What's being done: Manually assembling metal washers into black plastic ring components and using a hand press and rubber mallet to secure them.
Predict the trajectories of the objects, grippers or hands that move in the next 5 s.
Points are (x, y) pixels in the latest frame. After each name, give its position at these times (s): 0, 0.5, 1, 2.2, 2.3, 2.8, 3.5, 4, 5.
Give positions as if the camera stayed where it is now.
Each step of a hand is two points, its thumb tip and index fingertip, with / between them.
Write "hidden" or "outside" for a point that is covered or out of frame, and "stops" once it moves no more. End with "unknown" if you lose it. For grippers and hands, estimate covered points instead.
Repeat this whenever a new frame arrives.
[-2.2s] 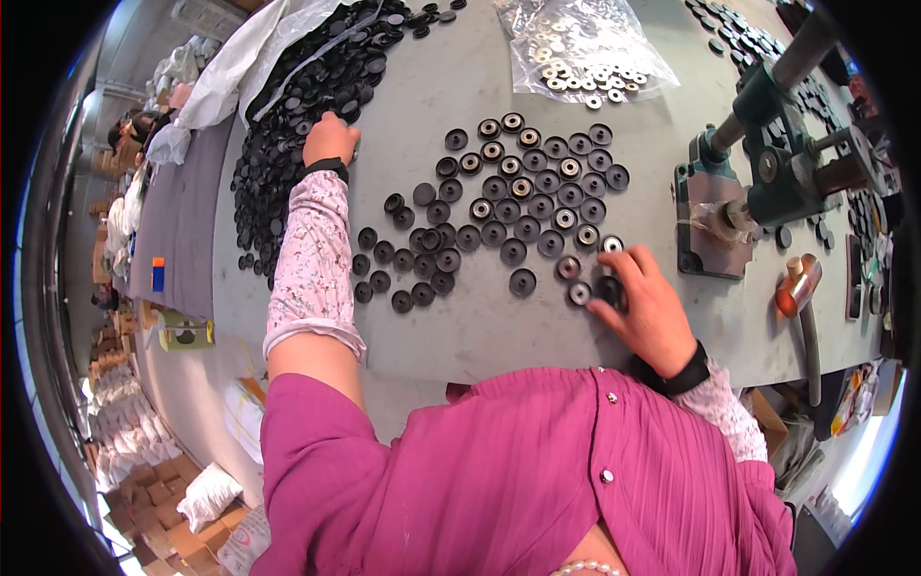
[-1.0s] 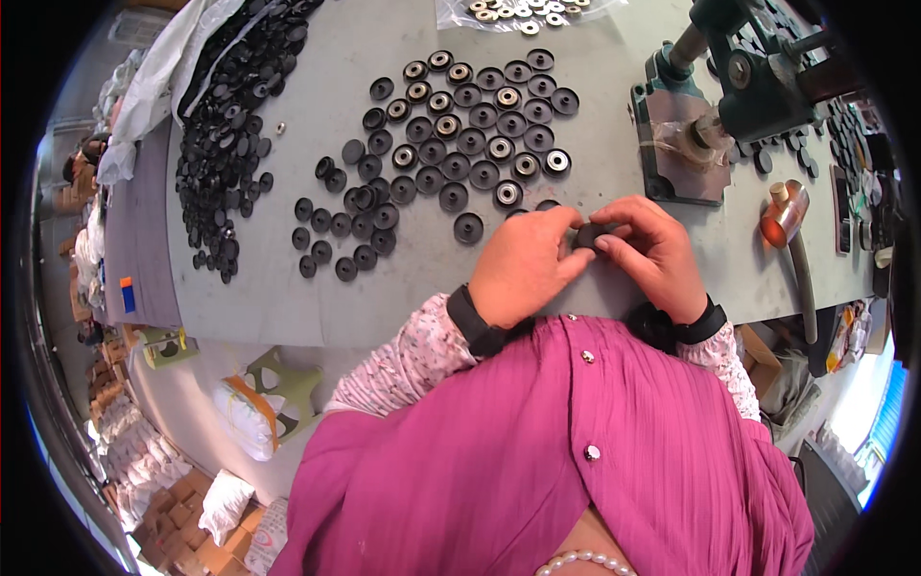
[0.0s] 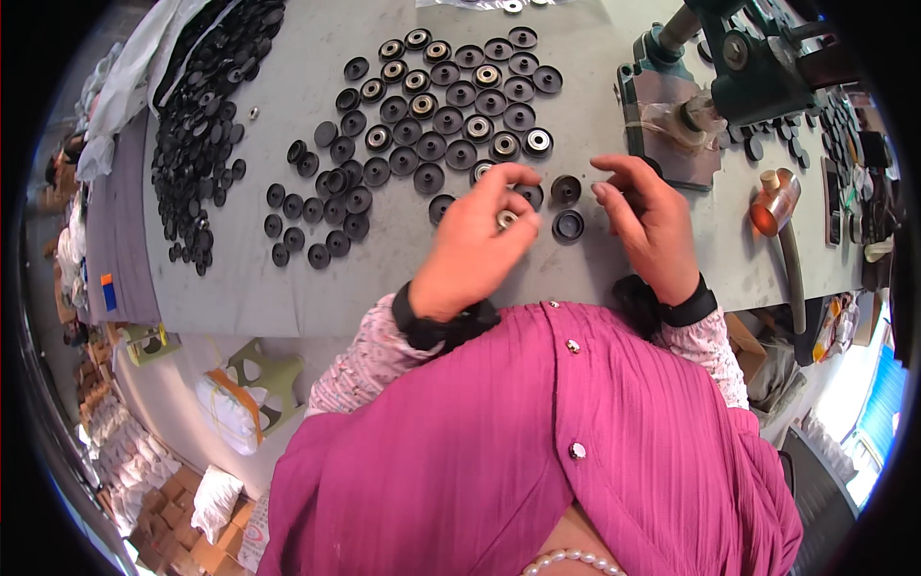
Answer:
amber-headed mallet: (774, 204) (774, 204) (774, 204) (774, 204) (774, 204) (774, 204) (774, 204) (774, 204) (609, 219)
black plastic ring: (568, 226) (568, 226) (571, 239) (575, 246) (575, 248) (571, 250) (574, 250) (570, 218) (570, 218)
black plastic ring: (347, 99) (347, 99) (347, 99) (346, 100) (343, 101) (482, 260) (483, 246) stops
left hand: (535, 230)/(529, 178) (562, 279)/(586, 244) (496, 226)/(502, 222) (359, 104)/(339, 96) (357, 104)/(337, 95) (488, 275)/(474, 250) (422, 215)/(408, 194) (363, 194)/(339, 176) (491, 255)/(494, 234)
right hand: (598, 198)/(594, 185) (569, 293)/(561, 272) (596, 248)/(596, 236) (594, 239)/(592, 224) (592, 240)/(589, 224) (596, 254)/(587, 238) (592, 258)/(581, 230) (696, 229)/(695, 211) (638, 266)/(649, 233)

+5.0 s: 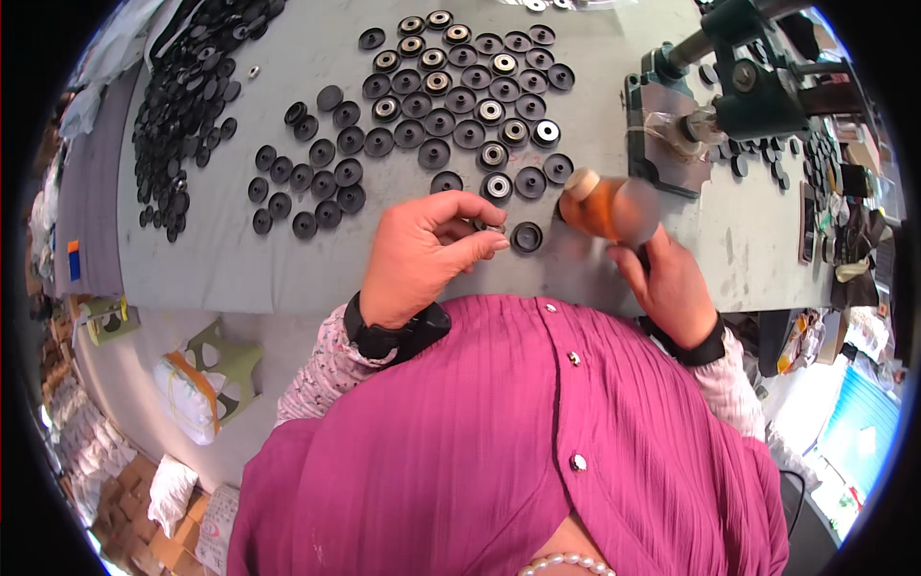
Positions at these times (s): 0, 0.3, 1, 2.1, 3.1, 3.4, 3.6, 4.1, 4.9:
amber-headed mallet: (610, 209) (624, 195) (547, 233) (524, 127) outside outside outside outside outside
small metal washer: (491, 230) (525, 238) hidden (531, 233) stops
left hand: (490, 236)/(493, 216) (522, 252)/(536, 230) (458, 227)/(453, 190) (427, 190)/(424, 175) (416, 127)/(408, 123) (416, 120)/(409, 116) (419, 121)/(411, 115) (401, 112)/(390, 113) (385, 112)/(377, 107)
right hand: (631, 257)/(641, 228) (627, 239)/(632, 220) (581, 269)/(593, 243) (559, 166)/(585, 152) (553, 52)/(582, 55) (524, 35)/(566, 44) (484, 16)/(528, 20) outside/(504, 4) (397, 26)/(450, 15)

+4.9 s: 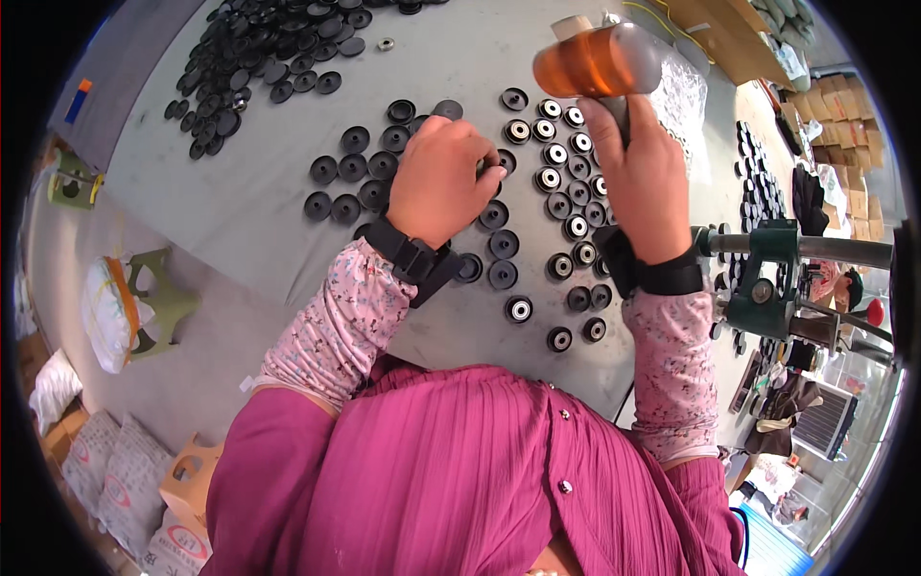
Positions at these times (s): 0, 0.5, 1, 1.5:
amber-headed mallet: (596, 63) (609, 144) (593, 184) (679, 396)
left hand: (496, 172)/(491, 163) (505, 164)/(498, 155) (477, 135)/(475, 125) (409, 110)/(395, 90)
right hand: (571, 119)/(604, 135) (606, 167)/(627, 180) (589, 231)/(608, 227) (675, 421)/(694, 413)

